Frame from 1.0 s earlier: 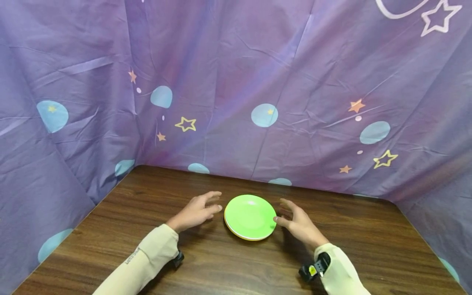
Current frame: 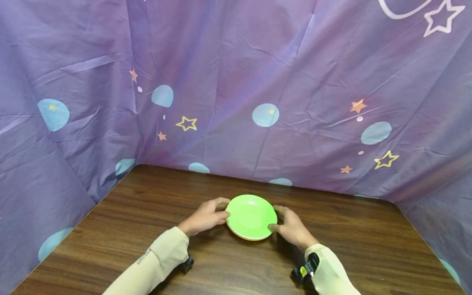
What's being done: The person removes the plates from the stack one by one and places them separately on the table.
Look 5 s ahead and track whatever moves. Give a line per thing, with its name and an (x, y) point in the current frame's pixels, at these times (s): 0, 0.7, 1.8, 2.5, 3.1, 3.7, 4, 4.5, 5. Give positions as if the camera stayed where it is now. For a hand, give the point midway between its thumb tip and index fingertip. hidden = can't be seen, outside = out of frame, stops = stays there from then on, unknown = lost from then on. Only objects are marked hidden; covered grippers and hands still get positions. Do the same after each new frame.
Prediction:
green plastic plate: (251, 216) (249, 216) (244, 217) (238, 216) (217, 204) (184, 189) (171, 187) (161, 185) (156, 185)
left hand: (238, 207) (238, 207) (235, 210) (229, 207) (208, 199) (177, 190) (165, 188) (155, 186) (151, 183)

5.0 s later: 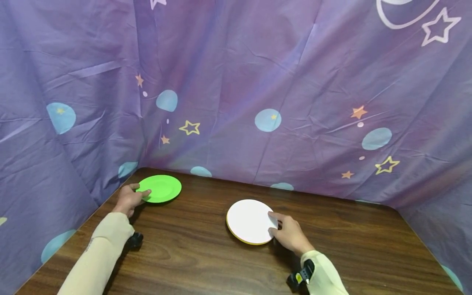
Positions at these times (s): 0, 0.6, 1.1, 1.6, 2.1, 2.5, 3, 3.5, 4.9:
white plastic plate: (252, 221) (252, 221) (252, 221) (252, 221) (252, 221) (252, 221) (252, 221) (249, 221) (239, 218)
left hand: (153, 186) (150, 183) (166, 180) (200, 185) (226, 200) (236, 210) (239, 214) (240, 215) (232, 213)

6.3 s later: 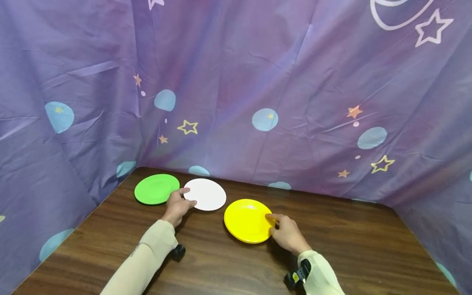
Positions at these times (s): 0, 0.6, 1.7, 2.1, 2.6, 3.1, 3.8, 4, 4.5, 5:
left hand: (201, 195) (199, 195) (195, 192) (202, 191) (227, 205) (233, 214) stops

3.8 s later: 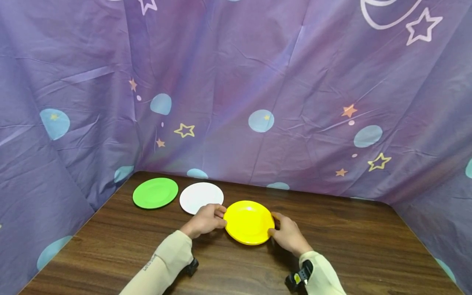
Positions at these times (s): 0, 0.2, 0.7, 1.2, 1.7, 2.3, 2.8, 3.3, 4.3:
yellow plastic plate: (249, 222) (249, 222) (250, 222) (252, 222) (255, 222) (258, 223) (262, 223) (272, 222) (294, 212)
right hand: (277, 220) (276, 220) (277, 220) (277, 219) (277, 219) (280, 219) (284, 219) (293, 218) (313, 212)

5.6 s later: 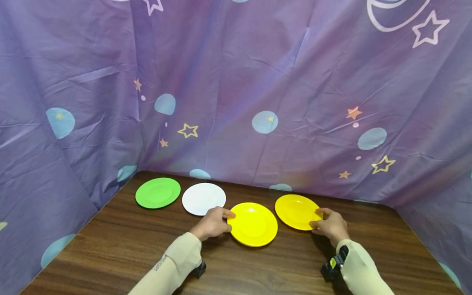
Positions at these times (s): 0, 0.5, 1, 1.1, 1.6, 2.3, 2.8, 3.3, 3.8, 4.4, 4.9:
right hand: (319, 216) (319, 218) (324, 214) (324, 212) (297, 213) (282, 219) (279, 222) stops

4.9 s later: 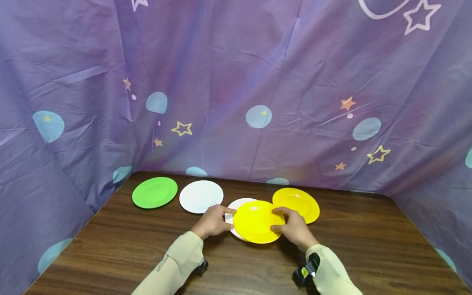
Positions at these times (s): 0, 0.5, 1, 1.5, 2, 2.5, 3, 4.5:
yellow plastic plate: (259, 221) (260, 223) (266, 222) (272, 222) (276, 223) (287, 218) (309, 209) (338, 209)
right hand: (277, 218) (279, 219) (285, 218) (292, 219) (296, 219) (306, 215) (327, 210) (357, 214)

